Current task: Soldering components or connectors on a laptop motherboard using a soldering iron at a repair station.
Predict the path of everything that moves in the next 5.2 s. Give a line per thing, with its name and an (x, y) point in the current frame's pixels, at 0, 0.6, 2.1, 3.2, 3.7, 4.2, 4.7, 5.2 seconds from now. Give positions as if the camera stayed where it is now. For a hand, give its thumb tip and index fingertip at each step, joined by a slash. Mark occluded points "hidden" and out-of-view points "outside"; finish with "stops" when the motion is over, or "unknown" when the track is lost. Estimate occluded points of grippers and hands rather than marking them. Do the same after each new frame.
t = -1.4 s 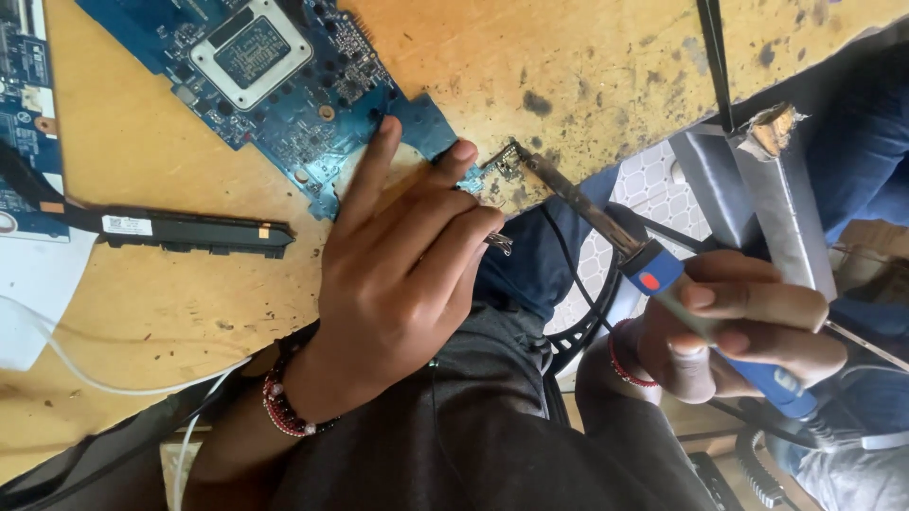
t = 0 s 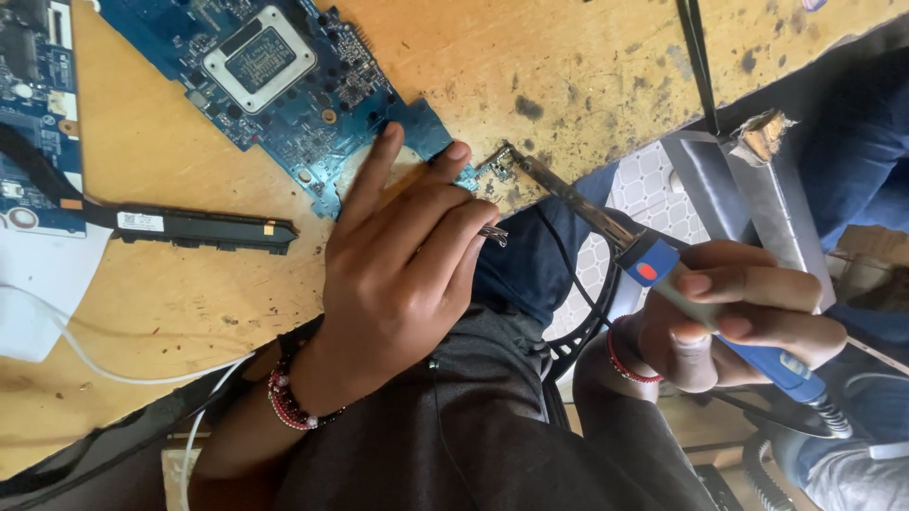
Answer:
blue and grey soldering iron: (660, 271) (699, 267) (672, 257) stops
small bundle of solder wire: (493, 234) (491, 232) (502, 182) stops
left hand: (490, 206)/(488, 219) (486, 211)/(492, 211) (497, 163)/(502, 172) (503, 156)/(503, 163) stops
right hand: (683, 319)/(743, 326) (722, 331)/(779, 327) (698, 309)/(760, 302) (710, 301)/(760, 300) (708, 295)/(760, 293) (685, 307)/(754, 307) (690, 304)/(757, 300) (698, 305)/(756, 300)

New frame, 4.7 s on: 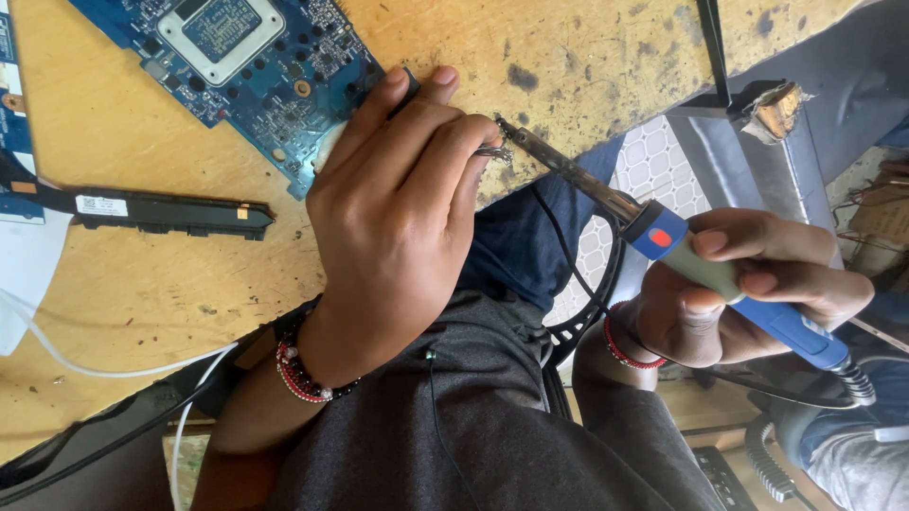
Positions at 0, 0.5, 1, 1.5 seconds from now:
blue and grey soldering iron: (670, 238) (671, 238) (662, 247) (740, 228)
right hand: (692, 291)/(764, 287) (701, 292)/(764, 286) (678, 290)/(749, 298) (779, 270)/(822, 272)

